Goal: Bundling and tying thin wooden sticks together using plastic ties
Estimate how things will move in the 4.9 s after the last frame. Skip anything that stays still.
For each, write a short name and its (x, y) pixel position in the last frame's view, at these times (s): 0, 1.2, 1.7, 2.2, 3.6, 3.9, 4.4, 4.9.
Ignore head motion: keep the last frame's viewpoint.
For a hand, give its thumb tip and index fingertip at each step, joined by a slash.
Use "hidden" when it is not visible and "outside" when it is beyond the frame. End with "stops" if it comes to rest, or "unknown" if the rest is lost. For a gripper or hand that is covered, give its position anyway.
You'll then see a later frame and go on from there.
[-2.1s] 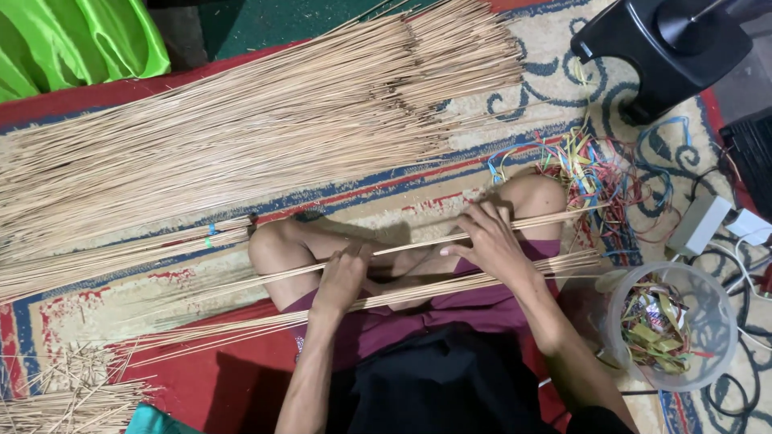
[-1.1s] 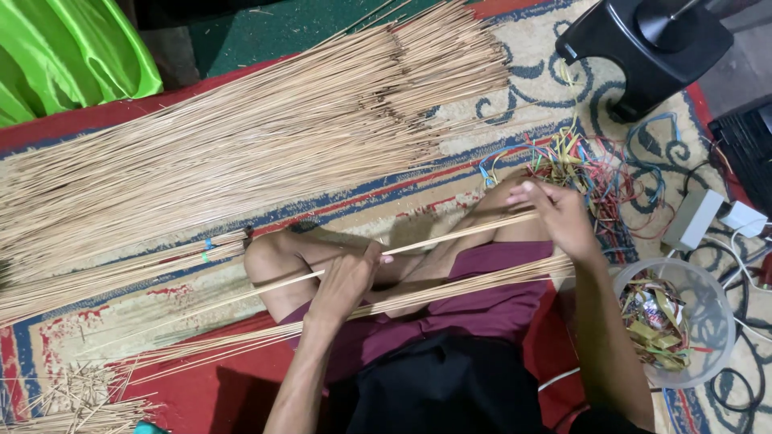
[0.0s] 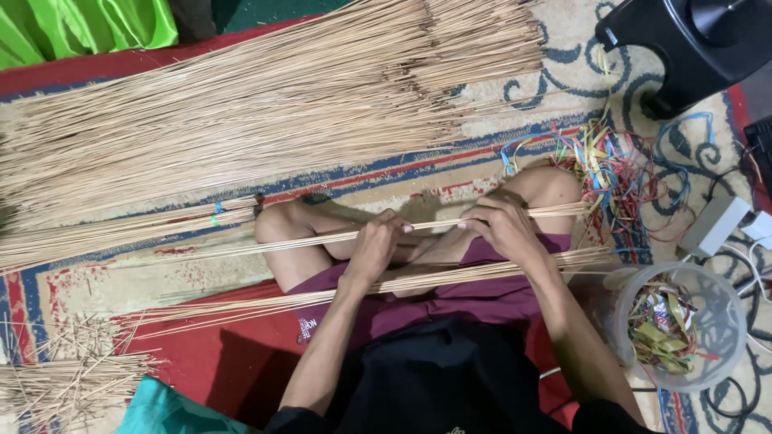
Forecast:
small loose bunch of thin wooden sticks: (380, 233) (376, 238) (376, 239) (376, 246) (360, 255) stops
single long thin wooden stick: hidden hidden hidden hidden (437, 134) (502, 143) (568, 131) (601, 190)
left hand: (401, 230)/(409, 231) (404, 230)/(408, 232) (405, 234)/(403, 237) (407, 244)/(407, 250) (302, 139)/(310, 149) (266, 161)/(278, 147) (287, 184)/(312, 171) (398, 215)/(397, 207)
right hand: (460, 225)/(461, 224) (471, 219)/(468, 212) (466, 219)/(461, 218) (460, 233)/(460, 229) (469, 140)/(465, 145) (529, 143)/(524, 137) (569, 123)/(579, 109) (457, 199)/(439, 203)

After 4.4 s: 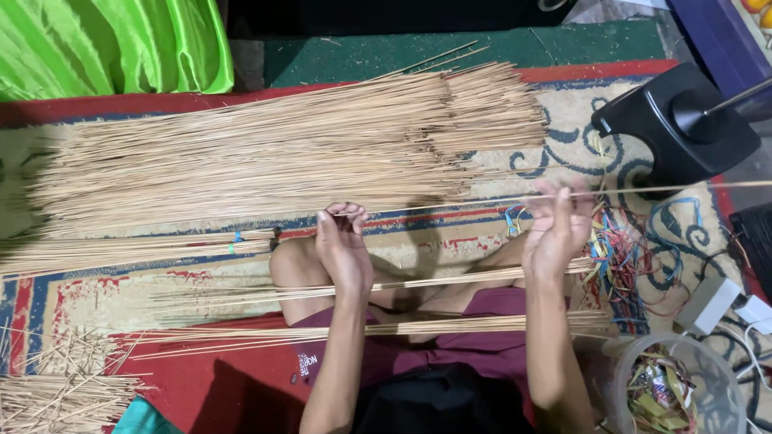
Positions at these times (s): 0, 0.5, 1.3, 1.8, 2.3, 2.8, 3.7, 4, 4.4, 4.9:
single long thin wooden stick: (567, 194) (594, 243) (617, 245) (610, 245) (617, 238) (621, 255) (608, 234) (597, 244) (586, 227) (577, 252)
left hand: (317, 214)/(341, 205) (417, 249)/(416, 242) (417, 267)/(418, 266) (406, 264)/(412, 263) (413, 276)/(419, 274) (410, 271)/(418, 270) (402, 253)/(413, 257) (385, 249)/(399, 252) (390, 250)/(402, 257) (381, 246)/(400, 250)
right hand: (567, 189)/(576, 179) (468, 241)/(452, 244) (486, 252)/(466, 259) (477, 257)/(459, 260) (477, 248)/(464, 266) (464, 257)/(458, 259) (445, 243)/(443, 281) (459, 244)/(446, 245) (446, 244)/(430, 253) (456, 238)/(443, 235)

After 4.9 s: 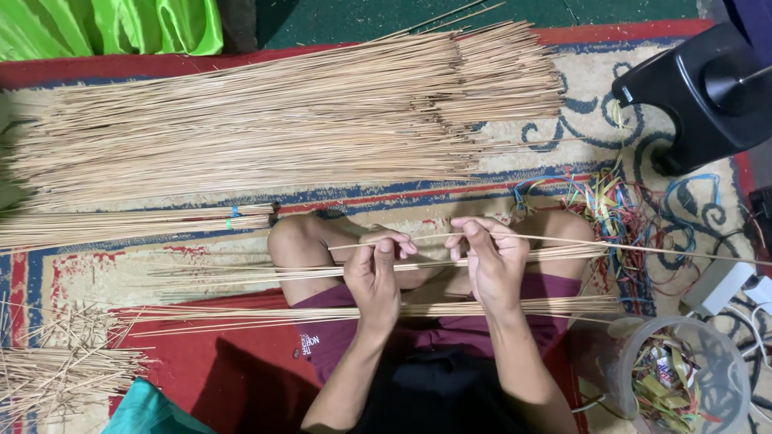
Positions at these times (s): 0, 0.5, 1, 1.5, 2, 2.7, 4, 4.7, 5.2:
single long thin wooden stick: (603, 245) (594, 233) (574, 243) (568, 244) (576, 228) (575, 241) (551, 243) (552, 233) (537, 233)
left hand: (387, 236)/(407, 239) (381, 236)/(401, 239) (396, 235)/(420, 240) (392, 235)/(410, 242) (410, 245)/(423, 242) (419, 250)/(424, 248) (405, 237)/(420, 241) (384, 234)/(409, 238) (380, 226)/(406, 233)
right hand: (467, 225)/(453, 220) (466, 227)/(457, 216) (437, 235)/(436, 217) (444, 246)/(439, 237) (456, 236)/(450, 236) (464, 234)/(462, 264) (457, 233)/(460, 198) (471, 219)/(475, 192) (466, 225)/(461, 205)

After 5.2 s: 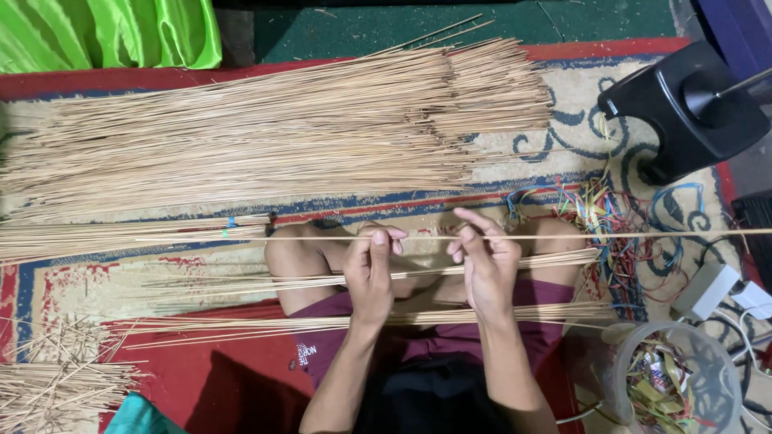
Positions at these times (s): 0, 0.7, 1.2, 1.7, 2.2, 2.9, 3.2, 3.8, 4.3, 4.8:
single long thin wooden stick: (531, 236) (527, 238) (524, 238) (519, 241) (507, 260) (467, 252) (454, 246) (450, 237) (431, 234) (414, 232)
left hand: (380, 231)/(404, 237) (388, 236)/(411, 239) (406, 244)/(419, 250) (401, 242)/(416, 248) (402, 238)/(404, 246) (417, 246)/(404, 247) (401, 238)/(412, 242) (393, 229)/(411, 230) (386, 227)/(402, 231) (393, 230)/(402, 232)
right hand: (462, 230)/(457, 211) (458, 230)/(455, 217) (429, 245)/(432, 243) (473, 230)/(451, 249) (454, 242)/(441, 261) (458, 241)/(444, 259) (454, 234)/(440, 244) (457, 231)/(459, 209) (465, 228)/(468, 200) (455, 233)/(458, 210)

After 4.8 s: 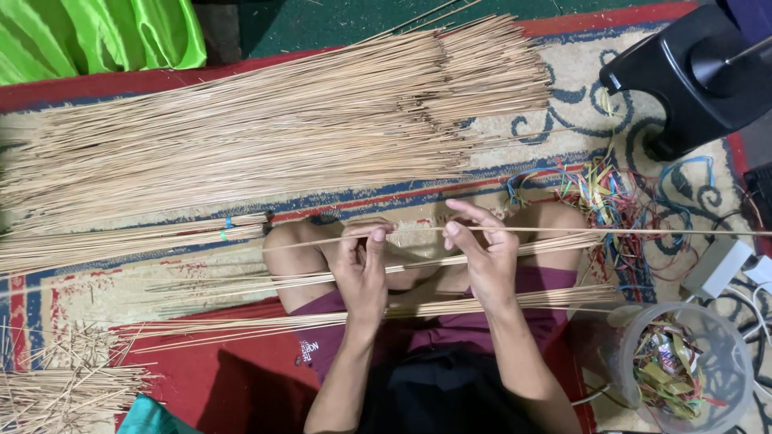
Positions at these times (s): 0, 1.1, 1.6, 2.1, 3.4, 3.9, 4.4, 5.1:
single long thin wooden stick: (404, 229) (373, 239) (364, 241) (366, 243) (350, 242) (340, 240) (338, 241) (329, 245)
left hand: (381, 229)/(391, 231) (383, 235)/(384, 228) (387, 235)/(384, 229) (408, 239)/(391, 230) (375, 232)/(355, 236) (355, 230)/(340, 234) stops
right hand: (447, 228)/(450, 204) (455, 225)/(455, 204) (454, 231)/(451, 220) (459, 221)/(455, 205) (482, 217)/(449, 228) (448, 239)/(444, 218) (453, 232)/(442, 234) (462, 221)/(448, 218)

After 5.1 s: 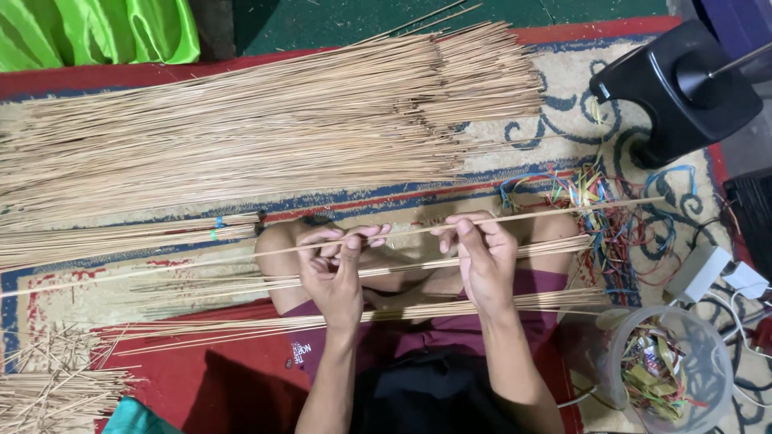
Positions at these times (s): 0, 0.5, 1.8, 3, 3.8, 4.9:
single long thin wooden stick: (328, 244) (335, 250) (339, 252) (336, 262) stops
left hand: (355, 232)/(341, 233) (376, 237)/(366, 240) (398, 240)/(376, 245) (410, 251)/(389, 254) (403, 248)/(383, 249) (402, 251)/(385, 254)
right hand: (462, 221)/(447, 219) (446, 236)/(440, 227) (435, 244)/(427, 240) (456, 256)/(442, 253) stops

